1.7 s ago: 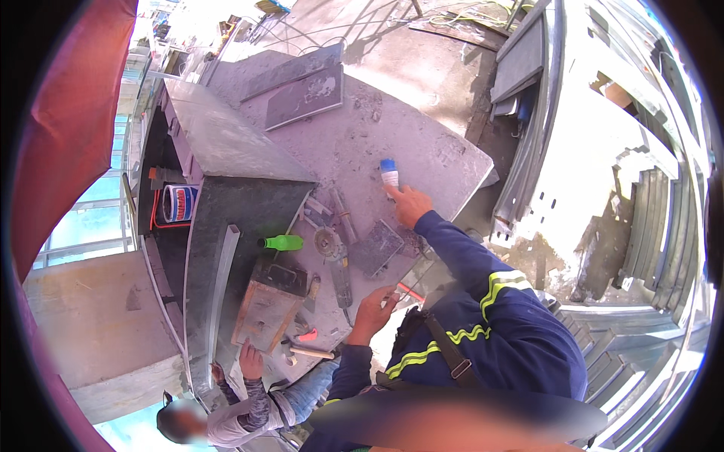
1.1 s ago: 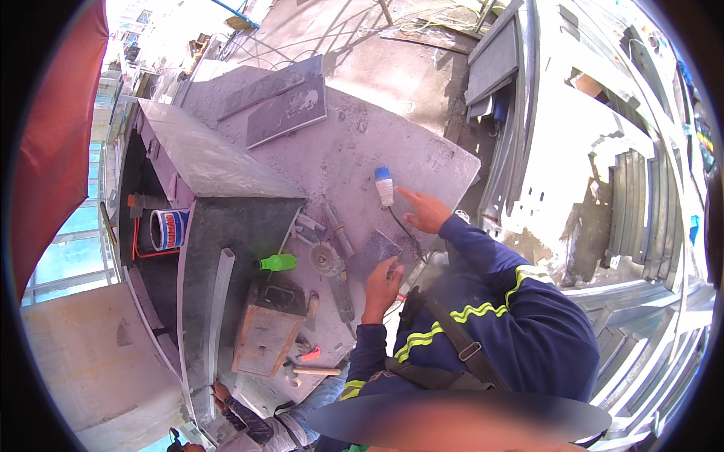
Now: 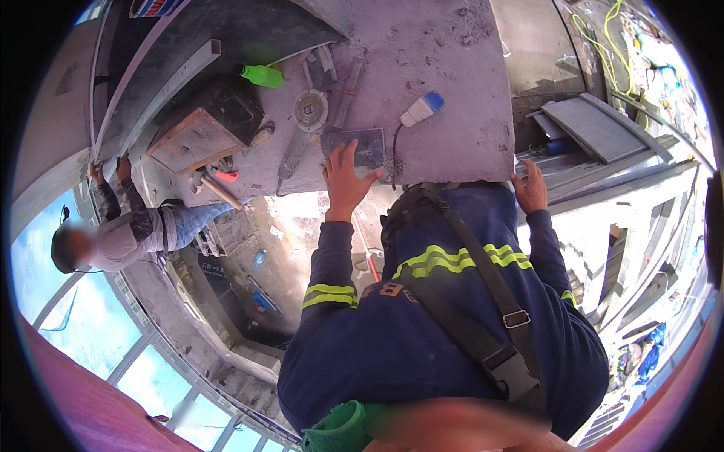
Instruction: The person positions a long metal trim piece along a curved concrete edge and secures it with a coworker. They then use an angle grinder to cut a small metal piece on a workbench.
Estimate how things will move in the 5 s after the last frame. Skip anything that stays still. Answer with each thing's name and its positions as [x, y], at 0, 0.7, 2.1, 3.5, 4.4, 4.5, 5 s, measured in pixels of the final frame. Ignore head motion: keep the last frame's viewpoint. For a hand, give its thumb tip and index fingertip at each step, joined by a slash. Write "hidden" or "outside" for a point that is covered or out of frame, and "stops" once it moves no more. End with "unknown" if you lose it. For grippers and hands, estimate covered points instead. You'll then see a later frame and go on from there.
left hand: [370, 167]/[349, 147] [418, 189]/[426, 185] [509, 218]/[484, 198] [489, 76]/[476, 79] [354, 70]/[337, 81] [340, 80]/[322, 89] [354, 137]/[346, 176]
right hand: [510, 176]/[519, 161] [537, 204]/[552, 199] [624, 169]/[629, 164] [624, 169]/[631, 166] [586, 28]/[582, 23] [601, 37]/[599, 33] [582, 0]/outside

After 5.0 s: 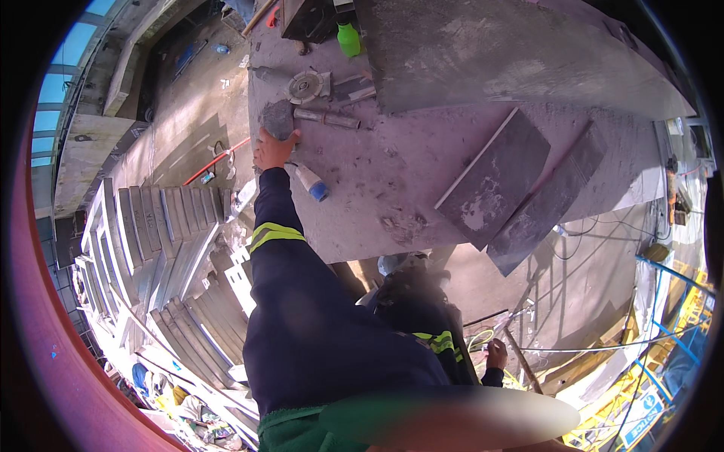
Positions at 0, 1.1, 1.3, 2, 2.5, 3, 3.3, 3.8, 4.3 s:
small dark rectangular tile: [277, 120] [625, 233] [641, 212] [652, 169] [661, 175] stops
orange angle grinder: [672, 190] [672, 190] [672, 190] [669, 183] [666, 203] [667, 216] stops
left hand: [296, 128]/[263, 127] [596, 235]/[608, 209] [618, 213]/[628, 194] [632, 173]/[639, 158] [664, 193]/[656, 194] [666, 207]/[661, 210] [668, 208]/[662, 210] [666, 217]/[661, 213] [642, 189]/[640, 173]
right hand: [491, 343]/[494, 340] [567, 297]/[565, 295] [601, 275]/[599, 272] [658, 207]/[663, 206] [657, 228]/[654, 227] [662, 239]/[655, 233] [660, 236]/[656, 236] [656, 238]/[654, 221] [654, 229]/[653, 221]

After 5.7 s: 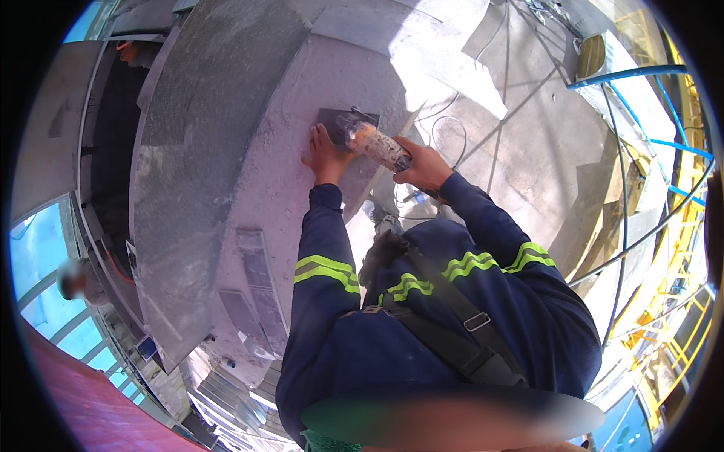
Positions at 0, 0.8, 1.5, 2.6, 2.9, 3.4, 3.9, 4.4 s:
orange angle grinder: [377, 145] [367, 141] [360, 137] stops
right hand: [399, 178]/[394, 140] [392, 174]/[388, 139] [378, 168]/[383, 141] stops

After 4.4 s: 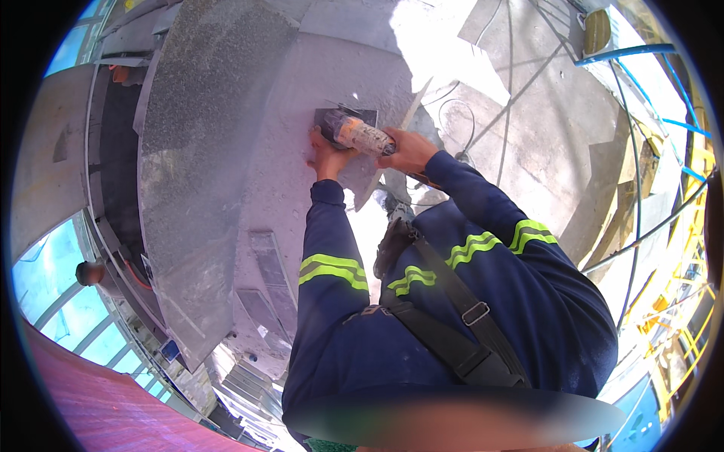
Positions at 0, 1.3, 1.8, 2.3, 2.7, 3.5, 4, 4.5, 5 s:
orange angle grinder: [360, 134] [360, 135] [367, 138] [364, 137] [363, 137] [366, 137] [369, 138] stops
right hand: [380, 165]/[385, 141] [381, 166]/[385, 140] [386, 168]/[391, 144] [382, 166]/[387, 142] [382, 166]/[388, 141] [385, 167]/[390, 142] [389, 168]/[394, 144] [396, 170]/[400, 145] [392, 165]/[397, 144]

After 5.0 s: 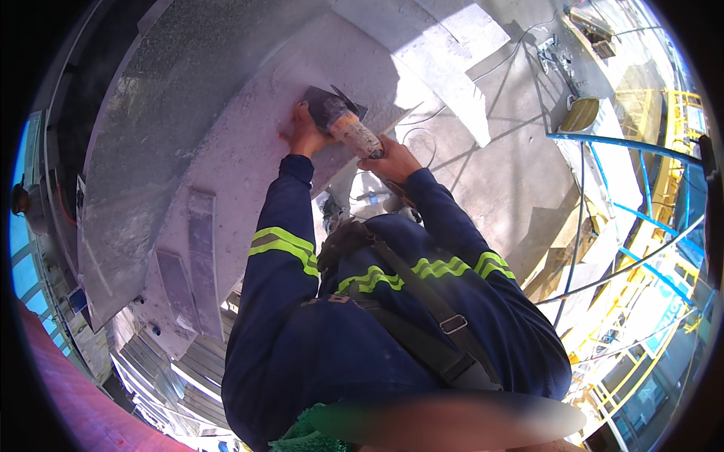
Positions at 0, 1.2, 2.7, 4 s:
orange angle grinder: [353, 132] [352, 131] [357, 135] [366, 143]
left hand: [341, 138]/[304, 102] [326, 131]/[303, 103] unknown
right hand: [364, 165]/[372, 147] [363, 164]/[372, 149] [368, 170]/[380, 157] [377, 176]/[392, 164]

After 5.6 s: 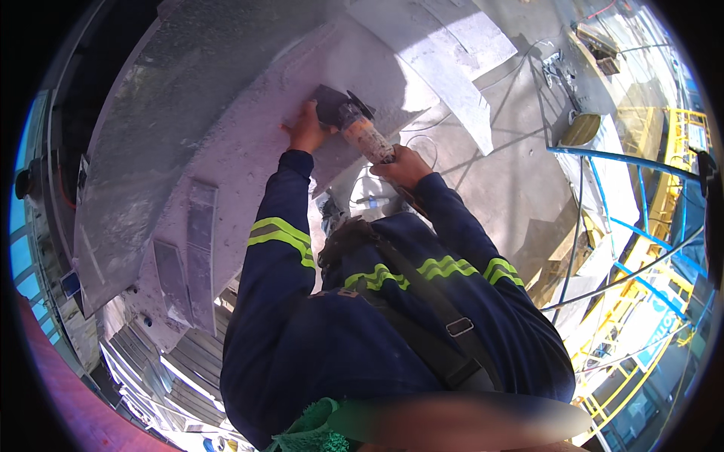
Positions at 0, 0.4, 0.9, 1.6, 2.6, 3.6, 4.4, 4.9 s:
orange angle grinder: [365, 136] [370, 137] [375, 141] [397, 145] [466, 95] [377, 44] [382, 68] [382, 68]
thin cut tile strip: hidden hidden hidden hidden hidden [224, 193] [232, 247] [228, 303]
thin cut tile strip: hidden hidden hidden hidden hidden hidden [312, 160] [231, 282]
left hand: [335, 129]/[313, 101] [334, 125]/[312, 98] [334, 124]/[313, 97] [333, 128]/[310, 104] [385, 111]/[379, 96] [207, 207]/[214, 193] [229, 254]/[223, 243] [235, 308]/[211, 295]
right hand: [377, 173]/[386, 164] [380, 172]/[391, 163] [384, 176]/[396, 164] [401, 184]/[409, 170] [446, 121]/[464, 115] [379, 69]/[406, 53] [306, 168]/[306, 144] [235, 287]/[223, 279]

